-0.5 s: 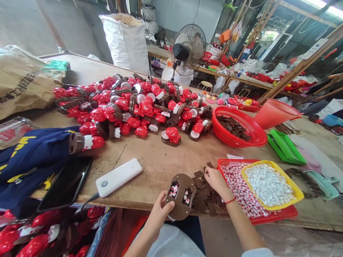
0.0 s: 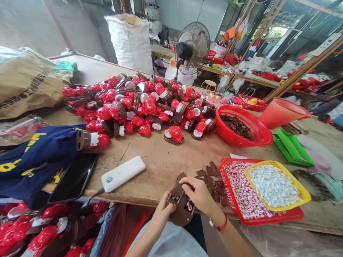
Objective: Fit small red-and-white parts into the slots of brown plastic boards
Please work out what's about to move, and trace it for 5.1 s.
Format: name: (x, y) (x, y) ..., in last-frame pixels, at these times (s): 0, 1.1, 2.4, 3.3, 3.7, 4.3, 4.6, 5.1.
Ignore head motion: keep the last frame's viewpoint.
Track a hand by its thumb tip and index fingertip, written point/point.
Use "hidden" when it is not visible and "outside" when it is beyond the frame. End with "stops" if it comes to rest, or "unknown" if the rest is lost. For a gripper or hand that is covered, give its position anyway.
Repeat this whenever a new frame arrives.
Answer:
red toy with brown oval slotted base: (182, 204) (177, 196) (188, 197) (192, 201) (192, 199) (160, 189) (163, 190) (169, 189)
small brown cover plate: (179, 188) (186, 179) (183, 192) (186, 196) (186, 196) (153, 187) (156, 188) (163, 185)
left hand: (174, 206)/(176, 197) (169, 191)/(168, 187) (185, 200)/(182, 196) (190, 209)/(186, 203) (191, 208)/(186, 202) (158, 196)/(154, 186) (160, 196)/(157, 188) (166, 193)/(165, 184)
right hand: (184, 184)/(178, 185) (194, 171)/(192, 166) (208, 192)/(209, 200) (201, 195)/(201, 201) (199, 194)/(195, 196) (203, 172)/(200, 172) (181, 176)/(182, 170) (184, 182)/(179, 181)

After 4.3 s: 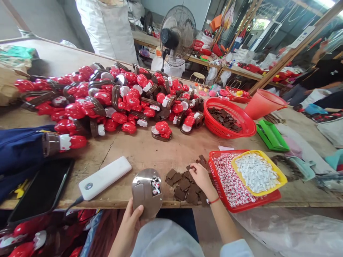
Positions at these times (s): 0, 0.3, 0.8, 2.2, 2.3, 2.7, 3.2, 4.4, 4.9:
red toy with brown oval slotted base: (147, 193) (150, 194) (157, 192) (174, 203) (174, 204) (174, 209) outside hidden hidden
small brown cover plate: (139, 191) (142, 193) (149, 188) (167, 200) (167, 201) (167, 206) hidden hidden hidden
small brown cover plate: (171, 175) (172, 173) (173, 181) (180, 202) (181, 203) (180, 208) hidden hidden hidden
left hand: (144, 202)/(141, 189) (146, 202)/(144, 192) (153, 197)/(152, 186) (169, 213)/(168, 206) (169, 214)/(166, 208) (171, 221)/(169, 211) outside unknown
right hand: (192, 169)/(189, 169) (170, 175)/(172, 168) (174, 180)/(169, 181) (183, 193)/(180, 194) (183, 194)/(180, 191) (182, 196)/(183, 185) (172, 227)/(169, 219) (172, 220)/(169, 216) unknown

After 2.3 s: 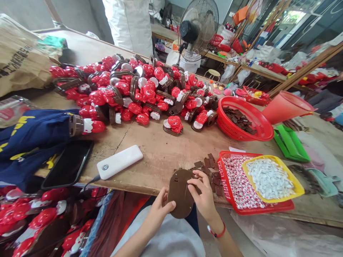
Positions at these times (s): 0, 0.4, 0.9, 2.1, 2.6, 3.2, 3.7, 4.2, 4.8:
red toy with brown oval slotted base: (181, 193) (181, 197) outside hidden hidden hidden hidden hidden hidden
red toy with brown oval slotted base: (173, 126) (173, 126) (173, 126) (173, 126) (172, 126) (159, 157) (160, 163) stops
red toy with brown oval slotted base: (199, 121) (199, 121) (199, 121) (199, 121) (199, 121) (199, 121) (196, 117) (189, 125) (181, 138)
red toy with brown oval slotted base: hidden hidden hidden hidden (209, 115) (209, 115) (204, 112) (207, 121) (198, 138)
left hand: (177, 201)/(174, 195) (179, 207)/(176, 198) outside unknown
right hand: (191, 185)/(188, 182) (189, 187)/(190, 177) (178, 213)/(175, 206) (179, 206)/(175, 203) unknown

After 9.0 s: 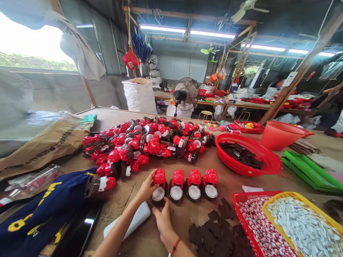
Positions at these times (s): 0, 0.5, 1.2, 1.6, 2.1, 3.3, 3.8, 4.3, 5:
red toy with brown oval slotted base: (194, 186) (194, 186) (194, 186) (194, 186) (195, 189) (227, 224) (222, 218) (225, 222) (220, 217)
handful of small red-and-white parts: hidden hidden hidden hidden hidden (236, 202) (246, 207) (248, 207) (241, 215)
left hand: (157, 184)/(157, 169) (171, 214)/(174, 194) (173, 216)/(174, 196) (198, 226)/(205, 213) (192, 206)/(200, 205) (228, 223)/(216, 217) (218, 220)/(209, 217) (219, 225)/(209, 221) (217, 221)/(207, 219)
right hand: (155, 208)/(160, 198) (210, 204)/(204, 189) (211, 207)/(203, 193) (216, 216)/(209, 208) (261, 229)/(254, 219) (240, 190)/(236, 198) (247, 196)/(245, 204) (249, 197)/(249, 205) (246, 202)/(243, 213)

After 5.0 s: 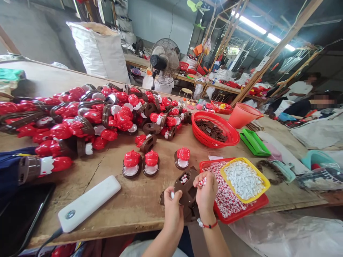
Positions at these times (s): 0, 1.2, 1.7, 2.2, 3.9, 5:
red toy with brown oval slotted base: (185, 186) (186, 186) (187, 185) (180, 184) hidden (168, 207)
handful of small red-and-white parts: (202, 182) (202, 185) (191, 189) (184, 186) hidden (173, 212)
small white packet: hidden hidden hidden (228, 167) (227, 164) (174, 212)
left hand: (182, 190)/(174, 190) (183, 189)/(174, 189) (178, 189)/(173, 187) (170, 188)/(168, 185) unknown
right hand: (208, 172)/(204, 180) (208, 175)/(205, 183) (220, 174)/(217, 181) (227, 168)/(225, 166) (224, 160)/(223, 166) (181, 211)/(175, 213)

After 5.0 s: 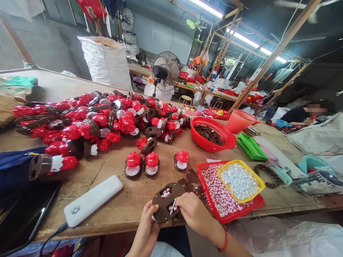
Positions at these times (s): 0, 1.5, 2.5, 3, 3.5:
red toy with brown oval slotted base: (168, 202) (164, 205) (171, 206) (172, 207) (171, 209)
small brown cover plate: hidden (179, 199) (175, 212) (176, 214) (175, 216)
left hand: (160, 204)/(156, 201) (154, 208)/(150, 204) (161, 212)/(155, 208) (162, 211)/(156, 207) (162, 214)/(156, 210)
right hand: (180, 206)/(174, 208) (186, 193)/(184, 192) (180, 203)/(178, 207) (178, 209)/(177, 209) (182, 209)/(185, 199)

